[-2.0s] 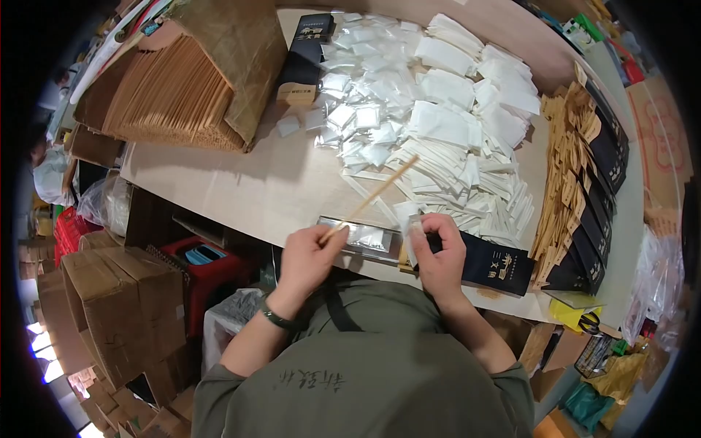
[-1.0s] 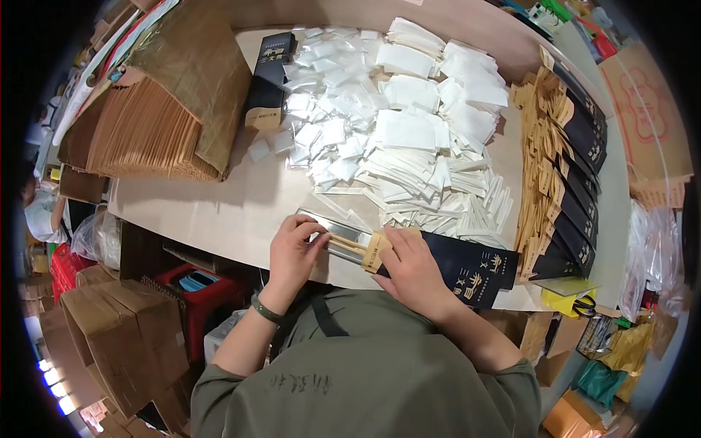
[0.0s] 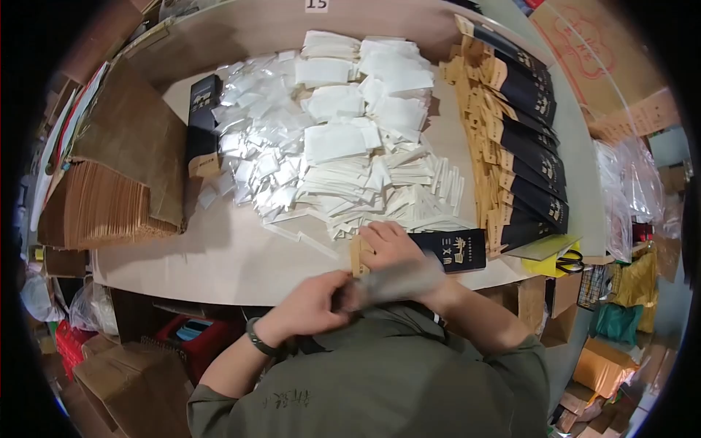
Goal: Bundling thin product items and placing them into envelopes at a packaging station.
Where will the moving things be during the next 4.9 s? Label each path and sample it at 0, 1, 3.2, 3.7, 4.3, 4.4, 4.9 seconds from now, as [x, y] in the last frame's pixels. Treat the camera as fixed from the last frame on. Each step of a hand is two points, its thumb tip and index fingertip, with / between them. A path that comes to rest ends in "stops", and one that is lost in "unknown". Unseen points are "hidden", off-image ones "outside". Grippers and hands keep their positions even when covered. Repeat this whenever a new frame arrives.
metal scoop: [389, 284] [313, 274] [297, 265] [297, 265] [297, 265] [297, 265] [287, 264]
navy paper envelope with tan flap: [430, 250] [422, 253] [389, 268] [389, 268] [395, 261] [388, 271] [400, 265]
pair of wooden chopsticks: hidden hidden hidden hidden [270, 266] [310, 269] hidden
left hand: [342, 311]/[345, 284] [285, 300]/[282, 261] [143, 197]/[136, 190] [129, 201]/[128, 192] [235, 273]/[235, 269] [297, 274]/[299, 266] [330, 293]/[314, 248]
right hand: [360, 278]/[361, 253] [346, 258]/[355, 258] [358, 149]/[360, 146] [307, 273]/[312, 269] [345, 284]/[345, 266] [337, 292]/[333, 273] [345, 288]/[332, 261]

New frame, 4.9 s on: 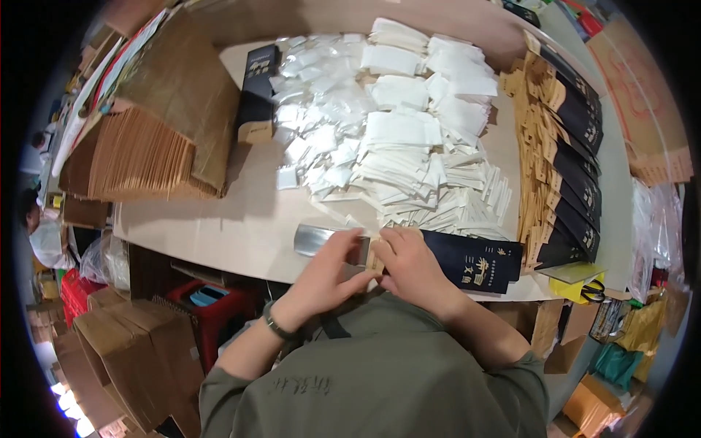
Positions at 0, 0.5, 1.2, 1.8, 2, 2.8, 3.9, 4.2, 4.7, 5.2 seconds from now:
metal scoop: [329, 244] [395, 234] [365, 211] [355, 246] [343, 265] [339, 249] [339, 249] [339, 249] [339, 249] [328, 235]
navy paper envelope with tan flap: [451, 263] [545, 216] hidden hidden hidden hidden hidden hidden hidden hidden
navy paper envelope with tan flap: hidden [467, 266] [467, 266] [473, 253] [469, 252] [452, 259] [452, 259] [452, 259] [454, 255] [451, 271]
white folded napkin: hidden hidden hidden hidden hidden hidden hidden [343, 254] [327, 237] hidden
left hand: [370, 280]/[362, 232] [374, 256]/[358, 231] [337, 267]/[333, 239] [324, 277]/[321, 242] [313, 285]/[314, 243] [314, 237]/[311, 229] [178, 153]/[176, 151] [161, 173]/[158, 162] [267, 247]/[266, 244] [368, 254]/[368, 240]
right hand: [383, 278]/[377, 248] [450, 235]/[459, 228] [526, 177]/[529, 162] [390, 249]/[405, 255] [392, 250]/[395, 257] [469, 195]/[471, 188] [358, 255]/[362, 249] [358, 267]/[363, 255] [391, 276]/[393, 257] [380, 278]/[378, 252]

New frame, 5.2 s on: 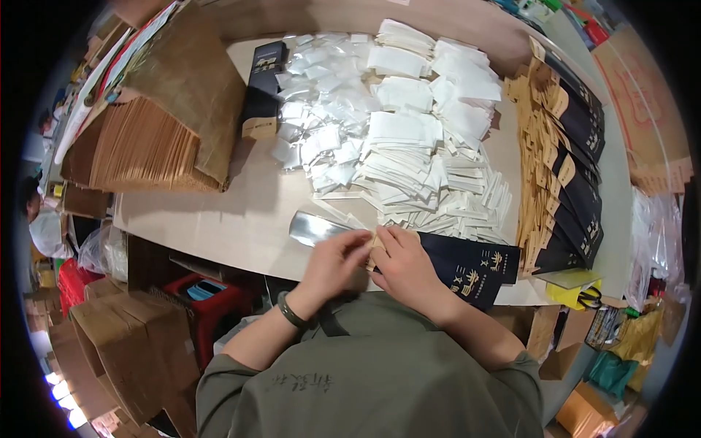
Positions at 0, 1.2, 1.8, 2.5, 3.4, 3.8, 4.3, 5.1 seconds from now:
metal scoop: [326, 233] [351, 265] [341, 254] [341, 254] [341, 254] [341, 254] [341, 254] [331, 244]
navy paper envelope with tan flap: hidden [463, 252] [447, 264] [447, 264] [447, 264] [447, 264] [447, 264] [439, 273]
pair of wooden chopsticks: hidden hidden hidden hidden hidden hidden [158, 156] [343, 244]
left hand: [366, 253]/[366, 240] [313, 284]/[316, 245] [338, 126]/[352, 110] [339, 210]/[340, 173] [340, 258]/[346, 236] [180, 137]/[174, 137] [177, 195]/[180, 191] [331, 250]/[328, 237]
right hand: [376, 277]/[375, 251] [389, 250]/[394, 253] [452, 217]/[459, 214] [403, 158]/[406, 156] [408, 204]/[408, 203] [358, 247]/[358, 244] [347, 262]/[351, 253] [377, 279]/[383, 261]

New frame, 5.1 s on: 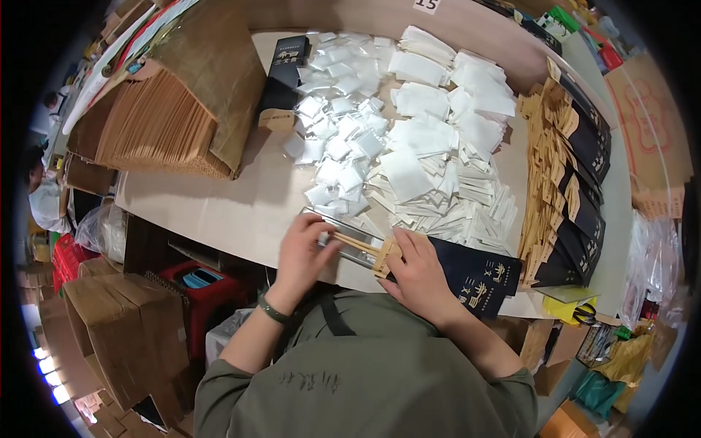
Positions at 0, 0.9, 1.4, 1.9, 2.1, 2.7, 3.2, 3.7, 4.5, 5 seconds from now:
metal scoop: [348, 240] [450, 299] [367, 262] [345, 247] [345, 247] [345, 247] [345, 247] [345, 247] [363, 255] [444, 286]
navy paper envelope with tan flap: hidden [475, 267] [471, 264] [451, 266] [451, 266] [451, 266] [451, 266] [455, 266] [467, 282] hidden
white folded napkin: hidden hidden hidden hidden hidden [384, 173] [339, 246] [351, 243] hidden hidden
left hand: [340, 246]/[339, 233] [395, 307]/[404, 277] [334, 279]/[341, 237] [350, 189]/[363, 162] [353, 182]/[361, 160] [322, 237]/[323, 217] [192, 130]/[192, 120] [260, 243]/[262, 243] [361, 268]/[366, 234] [402, 311]/[404, 279]
right hand: [384, 280]/[392, 262] [418, 284]/[421, 254] [396, 253]/[403, 255] [481, 238]/[487, 235] [477, 220]/[481, 215] [386, 208]/[393, 207] [352, 255]/[356, 247] [388, 282]/[397, 265] [383, 279]/[380, 262] [426, 276]/[428, 251]

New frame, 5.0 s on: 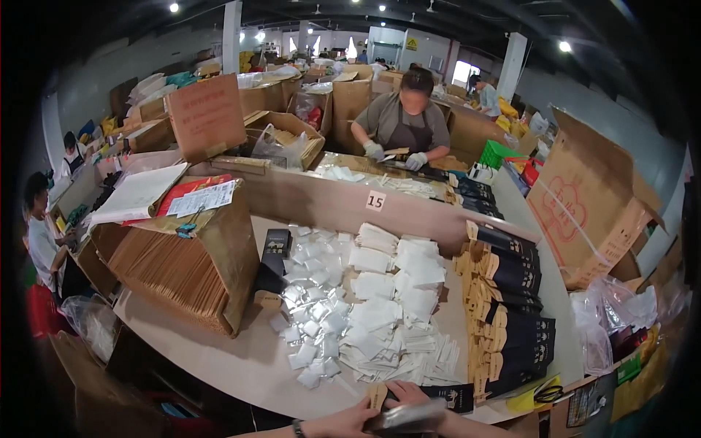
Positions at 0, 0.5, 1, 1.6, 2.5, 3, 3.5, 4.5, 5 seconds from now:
metal scoop: [407, 416] [344, 383] [329, 409] [322, 397] [322, 397] [322, 397] [322, 397] [347, 377] [357, 392]
navy paper envelope with tan flap: [436, 396] [426, 393] [425, 394] [406, 398] [406, 398] [406, 398] [412, 392] [482, 365] hidden
pair of wooden chopsticks: hidden hidden hidden hidden hidden [191, 268] [301, 388] hidden hidden
left hand: outside/[373, 417] [321, 401]/[316, 378] [310, 418]/[318, 388] [332, 350]/[338, 340] [208, 286]/[203, 283] [180, 291]/[182, 288] [268, 386]/[267, 385] [327, 396]/[315, 384] [344, 418]/[337, 406]
right hand: [390, 412]/[389, 394] [371, 395]/[379, 395] [357, 401]/[364, 402] [431, 367]/[436, 367] [369, 349]/[369, 343] [334, 398]/[330, 390] [360, 412]/[365, 400] [415, 375]/[421, 370] [370, 412]/[381, 402]

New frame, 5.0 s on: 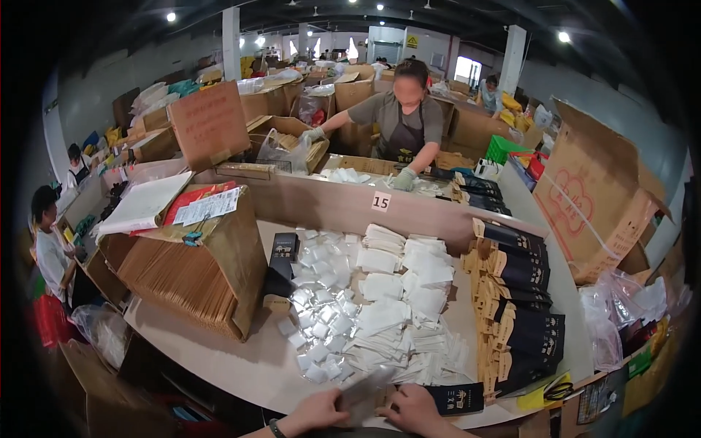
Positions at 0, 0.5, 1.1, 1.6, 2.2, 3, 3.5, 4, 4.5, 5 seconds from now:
metal scoop: [367, 391] [348, 400] [330, 397] [330, 397] [330, 397] [330, 397] [343, 394] [416, 410] [350, 393] [333, 398]
navy paper envelope with tan flap: [444, 400] [430, 383] [412, 392] [412, 392] [412, 392] [408, 396] [429, 403] hidden hidden hidden
navy paper envelope with tan flap: hidden hidden hidden hidden hidden hidden hidden [453, 397] [435, 395] [411, 402]
left hand: [354, 417]/[347, 405] [329, 417]/[328, 387] [320, 364]/[319, 353] [309, 384]/[312, 366] [219, 286]/[217, 284] [337, 392]/[335, 386] [342, 398]/[338, 372] [387, 432]/[383, 416] [327, 410]/[323, 383] [336, 361]/[349, 343]
right hand: [379, 411]/[391, 400] [378, 396]/[385, 397] [446, 361]/[448, 361] [391, 317]/[392, 317] [334, 396]/[339, 394] [359, 412]/[359, 396] [363, 415]/[355, 399] [392, 415]/[392, 396] [379, 394]/[387, 396] [418, 366]/[415, 361]

